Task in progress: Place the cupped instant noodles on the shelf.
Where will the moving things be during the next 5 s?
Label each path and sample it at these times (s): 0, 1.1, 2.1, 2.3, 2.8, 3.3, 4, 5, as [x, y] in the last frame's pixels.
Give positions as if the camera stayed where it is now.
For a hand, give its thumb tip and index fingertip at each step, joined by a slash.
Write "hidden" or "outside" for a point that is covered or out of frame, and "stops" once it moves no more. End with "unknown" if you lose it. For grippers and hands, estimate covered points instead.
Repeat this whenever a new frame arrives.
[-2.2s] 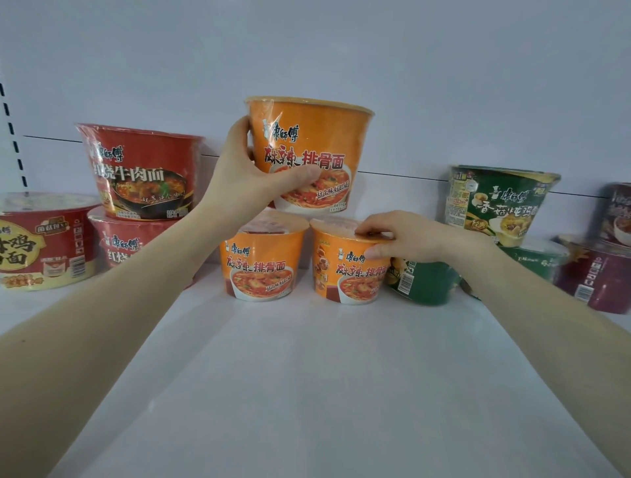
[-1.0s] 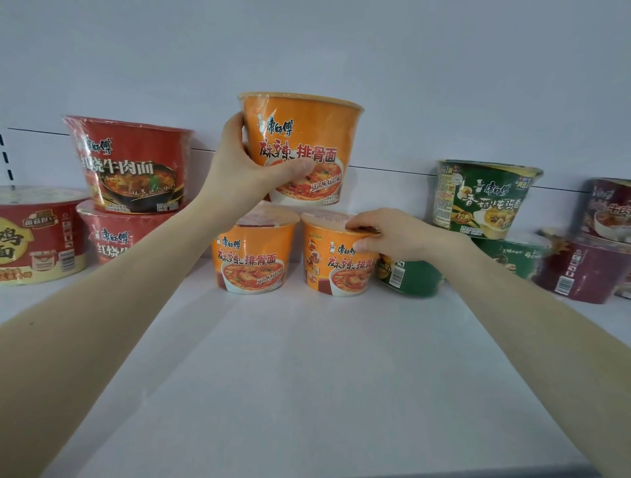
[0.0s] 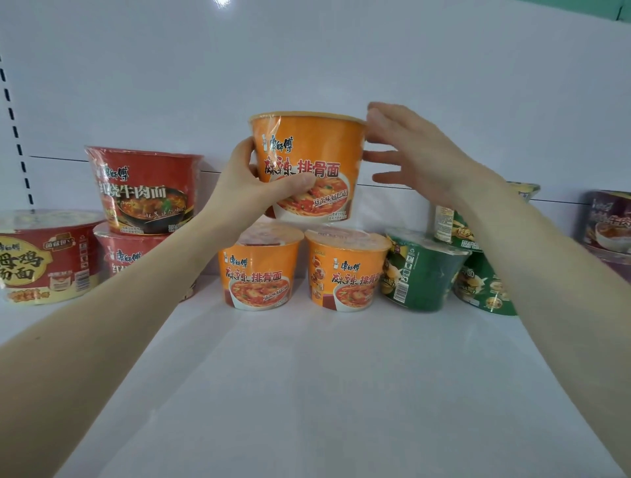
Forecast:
orange noodle cup: [309, 168] [344, 173] [307, 202] stops
left hand: [314, 175]/[277, 138] [341, 239]/[344, 237] [330, 350]/[338, 326] [331, 351]/[340, 325] [330, 352]/[338, 326] [328, 355]/[335, 332] [366, 376]/[366, 341] [452, 282]/[446, 269]
right hand: [365, 114]/[363, 108] [363, 138]/[382, 129] [320, 171]/[342, 160] [320, 174]/[341, 160] [326, 176]/[340, 160] [326, 175]/[350, 158] [455, 273]/[449, 276] [526, 203]/[539, 166]

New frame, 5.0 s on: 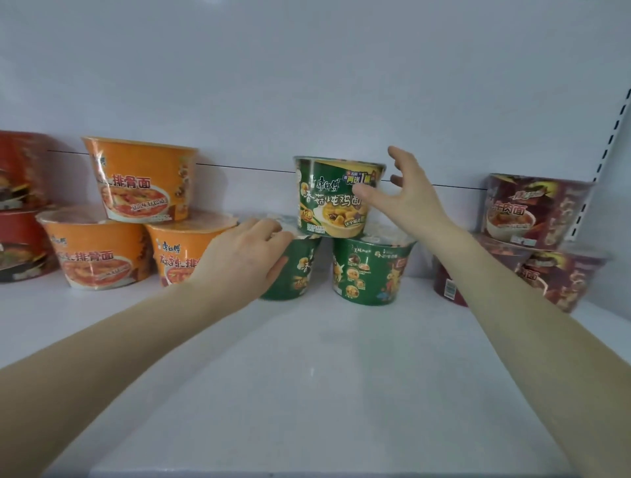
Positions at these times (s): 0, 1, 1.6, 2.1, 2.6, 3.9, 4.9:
green noodle cup: [337, 197] [348, 186] [344, 177] [348, 181] [347, 179] [319, 177] [320, 180]
green noodle cup: [371, 266] [371, 266] [371, 266] [371, 266] [371, 266] [388, 266] [386, 267]
left hand: [274, 266]/[271, 252] [304, 251]/[300, 231] [289, 254]/[285, 228] [268, 247]/[281, 230] [276, 244]/[287, 229] [332, 187]/[296, 157] [336, 189]/[299, 160]
right hand: [355, 183]/[387, 144] [351, 169]/[377, 147] [347, 160]/[375, 138] [351, 165]/[379, 143] [351, 163]/[378, 141] [376, 232]/[393, 241] [392, 246]/[393, 245]

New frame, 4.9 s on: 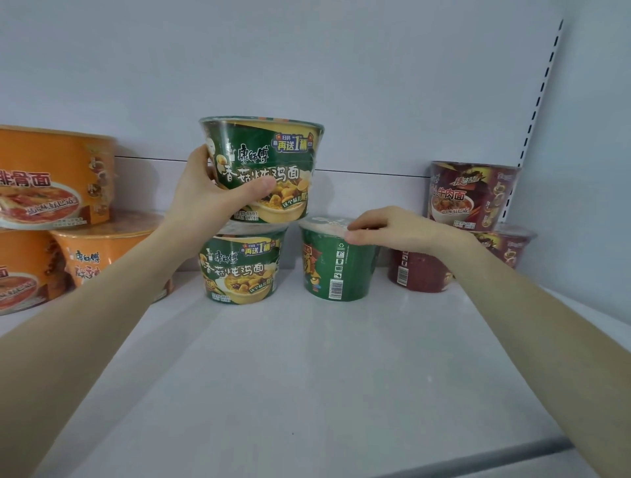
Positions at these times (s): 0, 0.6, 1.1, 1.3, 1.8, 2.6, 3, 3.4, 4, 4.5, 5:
green noodle cup: [262, 171] [261, 172] [259, 173] [259, 174] [255, 172] [256, 172] [263, 163] [295, 154] [320, 171] [312, 181] [303, 184]
green noodle cup: [242, 263] [242, 263] [242, 263] [242, 263] [242, 263] [242, 263] [242, 263] [242, 263] [248, 262] stops
left hand: [278, 179]/[238, 150] [281, 181]/[235, 150] [274, 182]/[235, 151] [274, 182]/[235, 150] [269, 181]/[229, 151] [272, 180]/[231, 149] [285, 174]/[239, 144] [308, 163]/[269, 135] [265, 246]/[271, 220] [275, 248]/[273, 218] [292, 213]/[258, 185]
right hand: [344, 237]/[345, 236] [338, 229]/[349, 237] [337, 233]/[348, 240] [352, 241]/[345, 232] [347, 237]/[337, 228] [347, 239]/[346, 237] [350, 232]/[340, 216] [315, 133]/[342, 111] [334, 151]/[360, 131] [323, 162]/[351, 139] [322, 170]/[334, 152]

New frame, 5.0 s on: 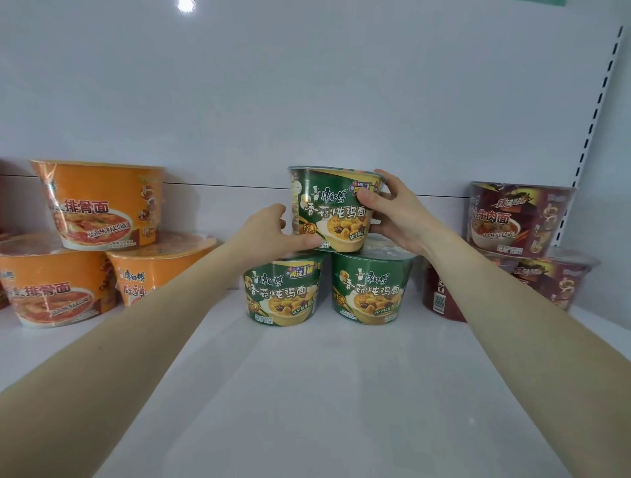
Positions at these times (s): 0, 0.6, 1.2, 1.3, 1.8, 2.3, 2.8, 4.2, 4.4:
maroon noodle cup: [518, 219] [518, 219] [518, 219] [518, 219] [518, 219] [518, 219] [518, 219] [527, 211] [528, 211]
maroon noodle cup: [450, 289] [450, 289] [450, 289] [450, 289] [450, 289] [450, 289] [450, 289] [481, 288] [482, 285]
left hand: [322, 236]/[290, 208] [319, 239]/[301, 224] [316, 235]/[293, 234] [312, 232]/[284, 230] [316, 241]/[289, 228] [317, 242]/[291, 234] [440, 295]/[408, 303] [490, 270]/[496, 250] [471, 266]/[484, 253]
right hand: [352, 194]/[365, 174] [353, 197]/[352, 182] [356, 196]/[356, 197] [363, 192]/[364, 187] [342, 196]/[360, 184] [358, 195]/[378, 179] [518, 204]/[510, 198] [538, 194]/[554, 176] [540, 194]/[556, 177]

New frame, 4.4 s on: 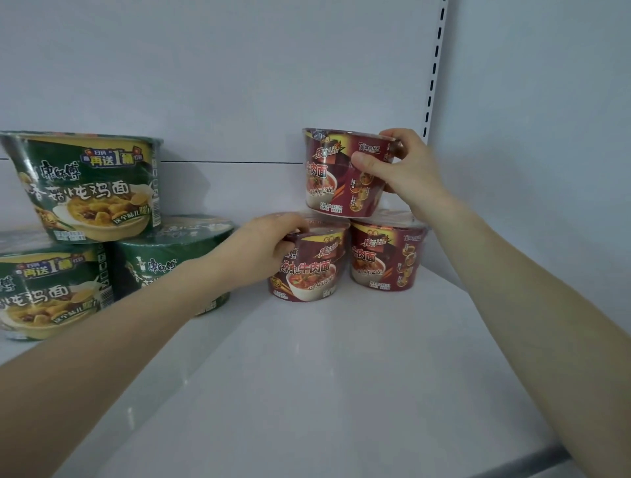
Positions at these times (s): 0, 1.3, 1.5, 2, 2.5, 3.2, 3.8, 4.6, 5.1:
maroon noodle cup: [347, 173] [324, 167] [330, 172] [325, 166] [328, 163] [332, 162] [329, 161] [352, 151] [355, 181]
maroon noodle cup: [385, 253] [389, 251] [398, 252] [397, 251] [396, 252] [388, 250] stops
left hand: [290, 240]/[309, 224] [342, 176]/[294, 151] [347, 183]/[301, 156] [343, 177]/[295, 148] [346, 177]/[299, 145] [352, 174]/[305, 144] [361, 169]/[303, 141] [373, 173]/[329, 148] [373, 360]/[386, 321]
right hand: [353, 153]/[378, 134] [378, 230]/[378, 214] [416, 233]/[392, 222] [422, 240]/[399, 218] [415, 238]/[403, 225] [404, 235]/[389, 224] [391, 129]/[393, 121] [380, 120]/[376, 128] [379, 156]/[374, 158]

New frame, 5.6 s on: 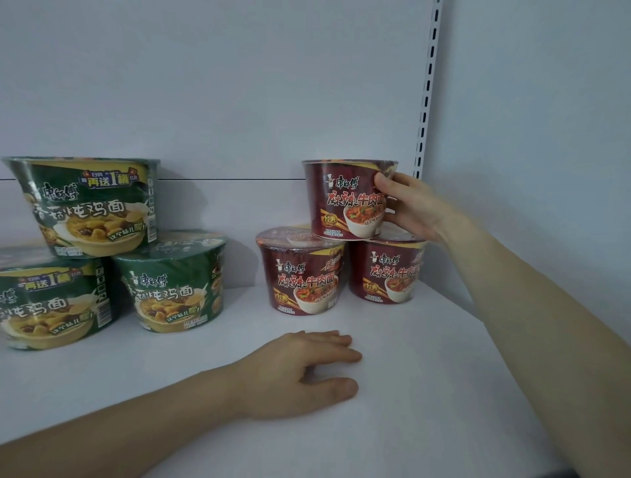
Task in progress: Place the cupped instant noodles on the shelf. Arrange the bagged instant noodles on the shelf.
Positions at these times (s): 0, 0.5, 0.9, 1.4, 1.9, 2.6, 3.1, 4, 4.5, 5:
left hand: [357, 384]/[371, 343] [356, 384]/[370, 346] [364, 384]/[363, 352] [264, 416]/[242, 412] unknown
right hand: [374, 181]/[361, 181] [365, 179]/[355, 180] [377, 173]/[389, 172] [367, 264]/[365, 259] outside outside outside outside outside outside

